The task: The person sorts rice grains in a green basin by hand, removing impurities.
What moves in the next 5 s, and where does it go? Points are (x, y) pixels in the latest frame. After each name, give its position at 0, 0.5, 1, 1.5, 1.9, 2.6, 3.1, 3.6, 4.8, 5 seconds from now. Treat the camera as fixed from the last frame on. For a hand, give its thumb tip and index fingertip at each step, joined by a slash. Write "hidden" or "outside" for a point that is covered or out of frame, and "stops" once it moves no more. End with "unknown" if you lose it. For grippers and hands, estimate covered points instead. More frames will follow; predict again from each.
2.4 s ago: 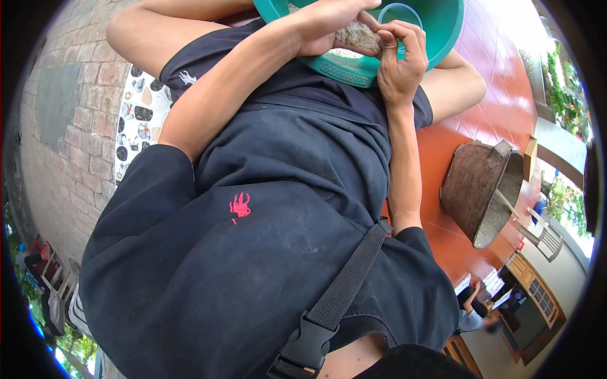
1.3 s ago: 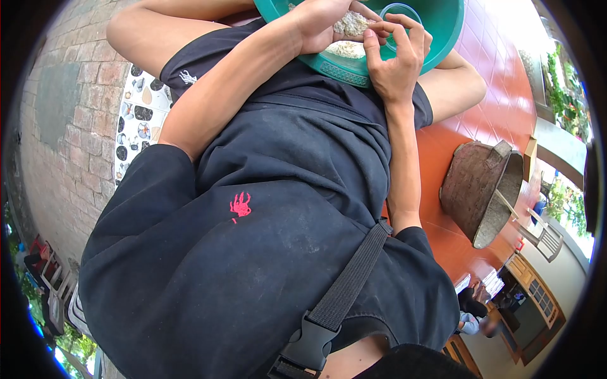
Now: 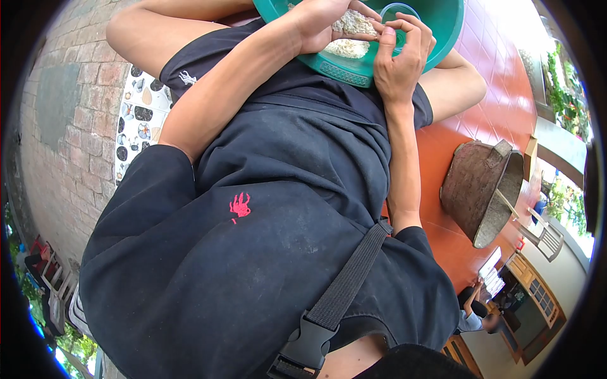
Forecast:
left hand: outside/(379, 16) outside/(374, 16) outside/(377, 23) stops
right hand: (382, 29)/(383, 24) (373, 29)/(371, 19) (371, 28)/(372, 22) (391, 27)/(390, 24) (398, 26)/(399, 20) (367, 28)/(370, 24) (365, 29)/(370, 20) (358, 34)/(369, 22) (383, 25)/(388, 24) (408, 24)/(410, 27)

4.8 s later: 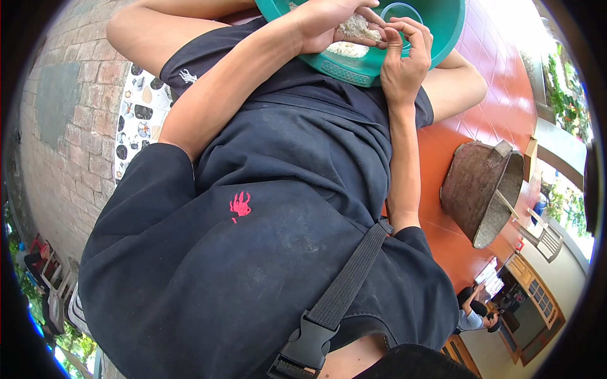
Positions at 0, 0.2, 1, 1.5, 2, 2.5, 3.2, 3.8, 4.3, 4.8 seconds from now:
right hand: (384, 25)/(389, 24) (409, 25)/(411, 28) (428, 31)/(427, 29) (430, 32)/(427, 31) (390, 32)/(390, 33) (365, 34)/(368, 26) (375, 25)/(378, 25) (362, 32)/(369, 23) (356, 34)/(361, 28) (396, 27)/(403, 22)

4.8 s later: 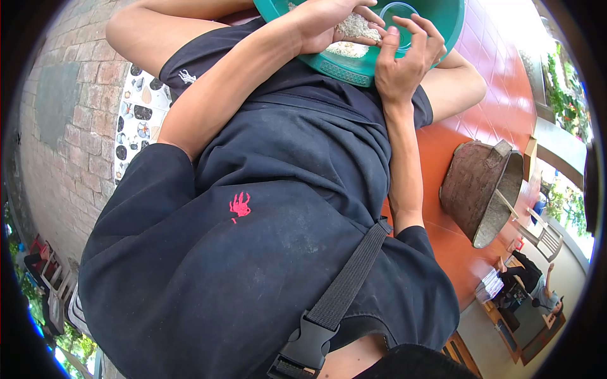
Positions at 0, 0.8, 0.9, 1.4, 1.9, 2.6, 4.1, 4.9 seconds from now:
handful of rice grains: (356, 27) (349, 22) (352, 24) (350, 22) (351, 24) (339, 25) (363, 27) (360, 23)
left hand: (369, 1)/(384, 24) outside/(374, 12) outside/(378, 10) outside/(375, 14) (368, 0)/(376, 14) outside/(374, 16) outside/(384, 18) outside/(383, 11)
right hand: (394, 28)/(401, 23) (352, 37)/(354, 33) (369, 29)/(371, 25) (349, 37)/(357, 31) (352, 36)/(356, 30) (352, 33)/(361, 21) (392, 29)/(392, 19) (380, 26)/(382, 18)

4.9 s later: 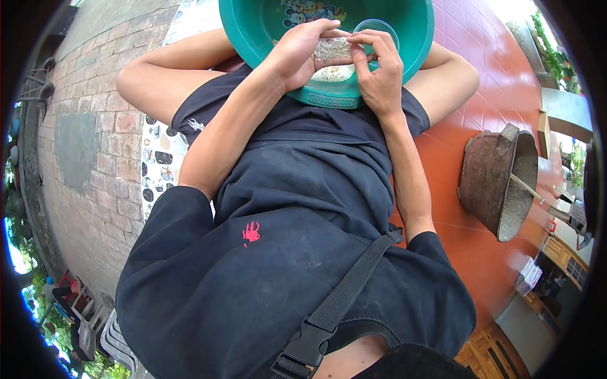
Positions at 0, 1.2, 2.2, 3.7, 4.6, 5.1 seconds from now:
left hand: (331, 18)/(351, 30) (332, 19)/(350, 31) (330, 13)/(352, 29) (341, 21)/(359, 43) (345, 23)/(358, 44) (346, 25)/(355, 40)
right hand: (351, 46)/(351, 38) (344, 53)/(346, 46) (357, 43)/(358, 31) (390, 37)/(392, 37) (380, 41)/(383, 36) (336, 58)/(337, 48)

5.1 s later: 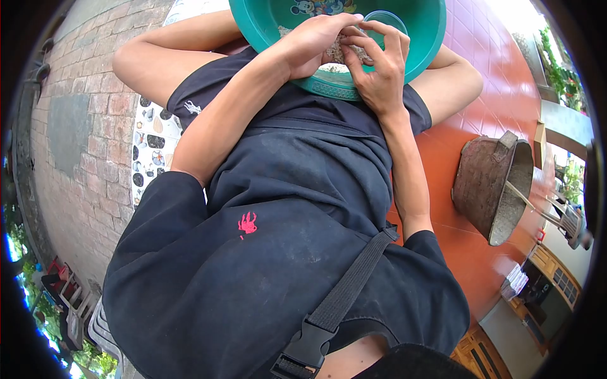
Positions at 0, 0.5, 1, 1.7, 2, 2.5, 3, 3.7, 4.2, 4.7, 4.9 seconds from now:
left hand: (359, 17)/(366, 32) (358, 15)/(366, 31) (359, 15)/(368, 31) (359, 16)/(367, 33) (360, 16)/(369, 33) (359, 16)/(372, 40) (350, 15)/(362, 31) (355, 18)/(369, 36) (348, 12)/(360, 30) (352, 12)/(370, 36) (359, 16)/(376, 43)
right hand: (345, 48)/(347, 39) (342, 51)/(346, 41) (346, 50)/(349, 41) (344, 51)/(349, 44) (348, 50)/(350, 43) (395, 37)/(398, 26) (338, 55)/(337, 41) (340, 51)/(342, 43) (352, 46)/(355, 38) stops

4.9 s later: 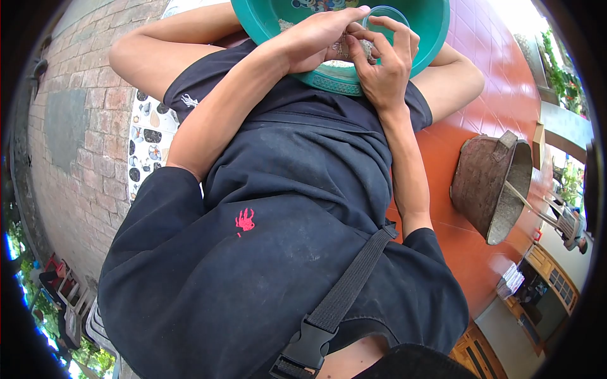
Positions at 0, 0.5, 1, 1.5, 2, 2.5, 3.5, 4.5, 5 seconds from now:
handful of rice grains: (340, 45) (346, 43) (347, 37) (347, 46) (349, 36) (345, 37) (350, 38) (344, 43) (351, 45)
left hand: (362, 11)/(379, 38) (368, 8)/(375, 30) (345, 2)/(366, 24) (358, 7)/(376, 29) (343, 0)/(368, 26) outside/(366, 24) (352, 5)/(369, 29) (356, 9)/(372, 29) (355, 11)/(372, 30)
right hand: (350, 39)/(355, 34) (363, 40)/(368, 36) (366, 37)/(370, 27) (338, 48)/(337, 37) (401, 35)/(411, 27) (356, 37)/(377, 17) (364, 32)/(368, 29) (351, 41)/(355, 32) (341, 48)/(345, 35)

